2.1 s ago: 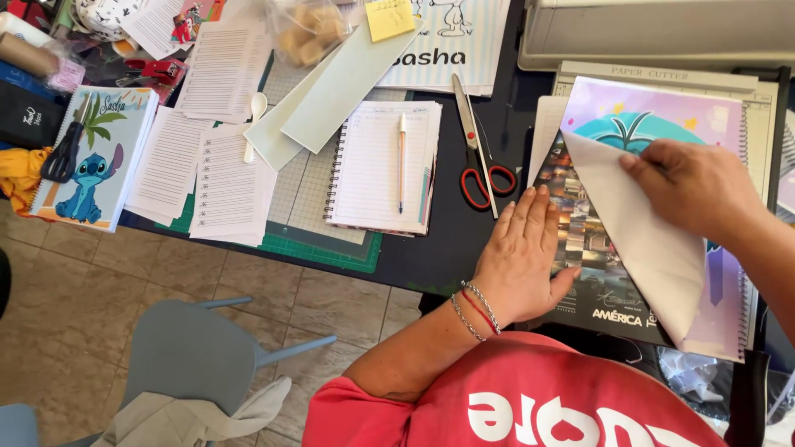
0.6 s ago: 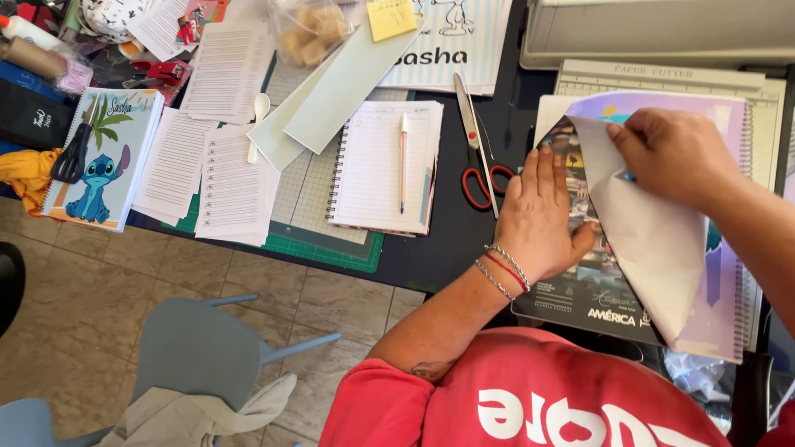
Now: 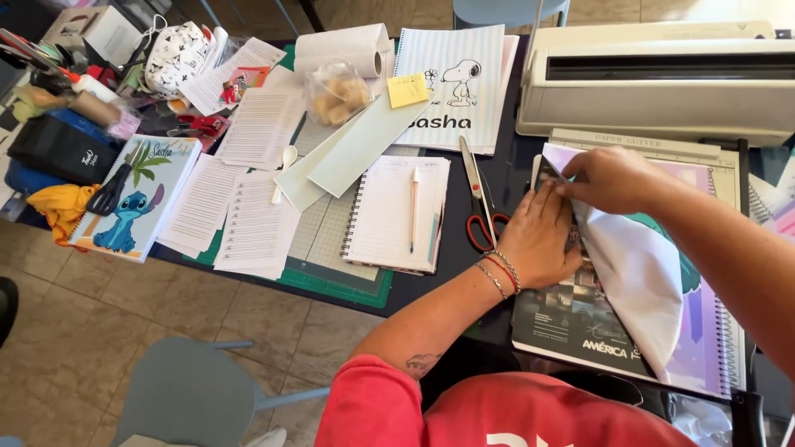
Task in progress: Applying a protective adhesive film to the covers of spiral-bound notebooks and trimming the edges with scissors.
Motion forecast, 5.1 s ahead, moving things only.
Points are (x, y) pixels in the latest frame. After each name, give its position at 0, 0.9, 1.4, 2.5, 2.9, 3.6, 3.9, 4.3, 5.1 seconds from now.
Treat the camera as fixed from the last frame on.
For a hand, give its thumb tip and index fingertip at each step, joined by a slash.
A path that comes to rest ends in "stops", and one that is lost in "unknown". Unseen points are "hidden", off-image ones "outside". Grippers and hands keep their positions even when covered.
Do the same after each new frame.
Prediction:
purple adhesive cover sheet with teal cartoon character: (640, 261) (634, 267) (638, 261) (644, 260) (643, 256) (665, 250) (672, 257) (688, 264) (697, 264)
left hand: (577, 247)/(567, 193) (580, 241)/(553, 176) (575, 238)/(548, 179) (570, 235)/(545, 179) (594, 239)/(592, 200) (591, 242)/(594, 203) stops
right hand: (558, 188)/(567, 185) (562, 166)/(577, 178) (618, 174)/(638, 198) (686, 202)/(707, 235) (597, 244)/(639, 202) (690, 240)/(690, 224) (714, 243)/(710, 228) (739, 255)/(742, 227) (748, 260)/(753, 220)

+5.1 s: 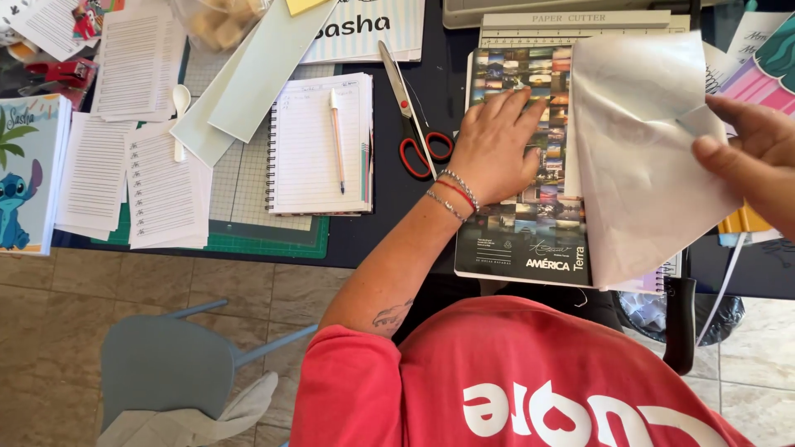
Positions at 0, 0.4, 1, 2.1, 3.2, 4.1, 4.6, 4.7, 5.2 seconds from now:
purple adhesive cover sheet with teal cartoon character: (646, 155) (584, 158) (565, 172) (573, 171) (569, 165) (574, 163) (556, 175) (556, 171) (563, 167)
left hand: (538, 151)/(543, 101) (547, 80)/(549, 45) (571, 91)/(589, 67) (551, 123)/(578, 96) (551, 93)/(572, 89) outside/(578, 53) (614, 62)/(611, 48) (613, 57)/(608, 52) (615, 46)/(610, 52)
right hand: (699, 143)/(707, 95) (590, 192)/(550, 133) (577, 70)/(570, 55) (613, 90)/(646, 47) (642, 67)/(637, 57) (641, 64)/(635, 53) (647, 67)/(645, 50) stops

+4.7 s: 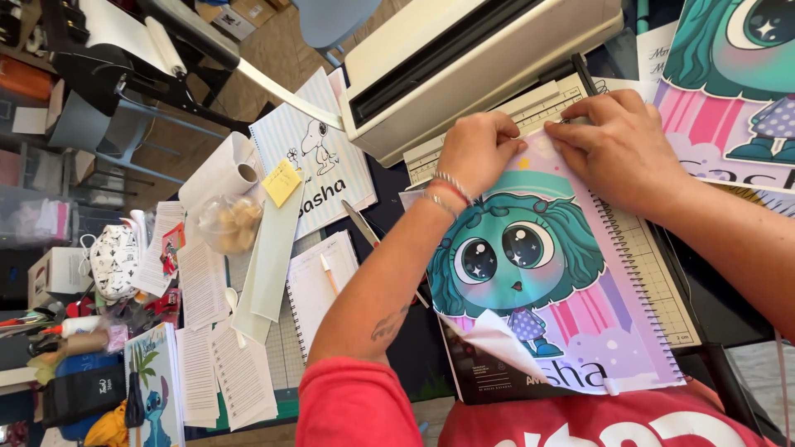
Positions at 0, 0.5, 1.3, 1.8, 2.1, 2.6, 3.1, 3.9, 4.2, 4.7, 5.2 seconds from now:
left hand: (524, 145)/(519, 141) (515, 143)/(514, 149) (531, 129)/(532, 130) (540, 139)/(540, 130) (539, 132)/(541, 132) (537, 132)/(536, 130) (530, 136)/(535, 135) (522, 151)/(526, 157) (537, 158)/(542, 124) (533, 143)/(529, 161) (549, 167)/(540, 175)

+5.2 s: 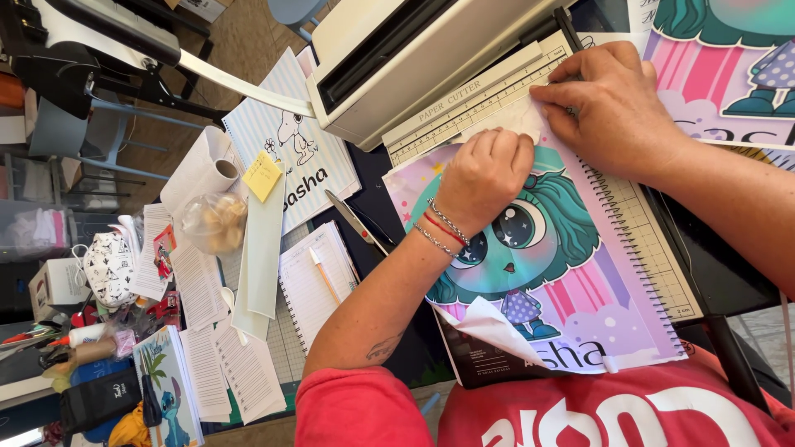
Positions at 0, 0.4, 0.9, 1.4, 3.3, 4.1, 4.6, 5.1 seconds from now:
purple adhesive cover sheet with teal cartoon character: (515, 248) (516, 256) (517, 270) (508, 280) outside outside outside outside
left hand: (528, 137)/(519, 146) (531, 159)/(528, 165) (523, 211)/(524, 189) (469, 182)/(470, 185) outside outside/(684, 445) outside (573, 431)/(566, 407)
right hand: (543, 109)/(536, 95) (543, 110)/(534, 97) (540, 112)/(534, 105) (554, 140)/(484, 139) outside/(393, 376) outside outside outside

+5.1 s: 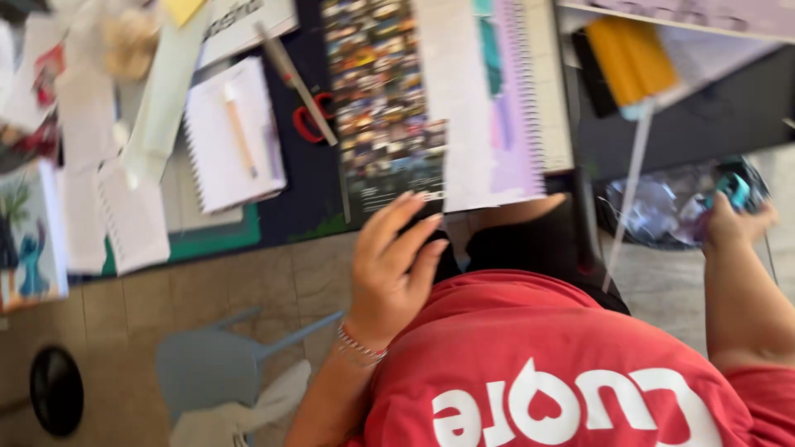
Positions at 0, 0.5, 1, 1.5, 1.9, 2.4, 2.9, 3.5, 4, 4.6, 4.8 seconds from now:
purple adhesive cover sheet with teal cartoon character: (730, 192) (692, 194) (692, 194) hidden hidden hidden hidden hidden hidden hidden hidden
left hand: (438, 241)/(437, 217) (478, 203)/(473, 166) (464, 204)/(470, 164) (459, 203)/(463, 183) (455, 204)/(456, 187) (442, 178)/(443, 180) (427, 204)/(431, 209) (449, 208)/(439, 180) (470, 202)/(464, 183) (459, 186)/(457, 191) (458, 195)/(448, 194)
right hand: (720, 186)/(764, 194) (676, 206)/(678, 207) (705, 238)/(688, 245) (465, 217)/(459, 198) (461, 210)/(466, 197) (469, 203)/(476, 189) (476, 186)/(484, 180) (479, 185)/(483, 176) (520, 205)/(506, 189) (537, 207)/(504, 189) (532, 211)/(505, 188)

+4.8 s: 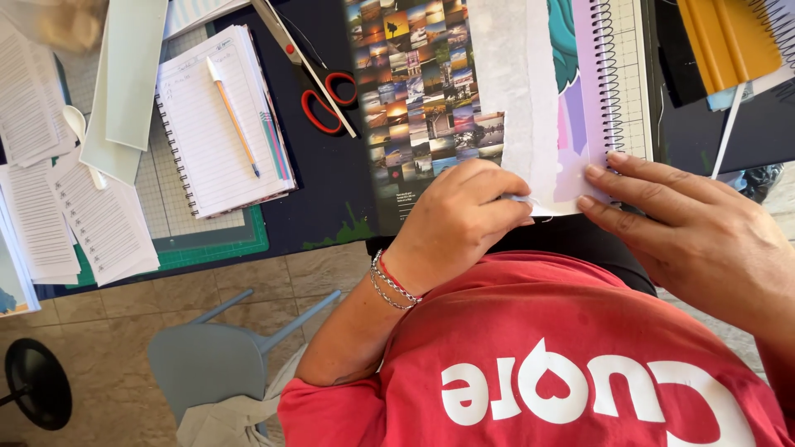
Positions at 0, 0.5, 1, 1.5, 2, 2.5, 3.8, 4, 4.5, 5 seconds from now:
left hand: (533, 213)/(521, 212) (538, 214)/(534, 209) (536, 206)/(541, 208) (546, 211)/(543, 209) (532, 215)/(523, 219) (511, 229)/(503, 218) (603, 204)/(600, 189) (613, 197)/(597, 190) (611, 197)/(597, 187) (590, 204)/(603, 179)
right hand: (613, 226)/(583, 201) (602, 236)/(576, 202) (595, 241)/(561, 208) (596, 234)/(563, 209) (594, 235)/(561, 211) (604, 229)/(602, 212) (617, 224)/(623, 214) stops

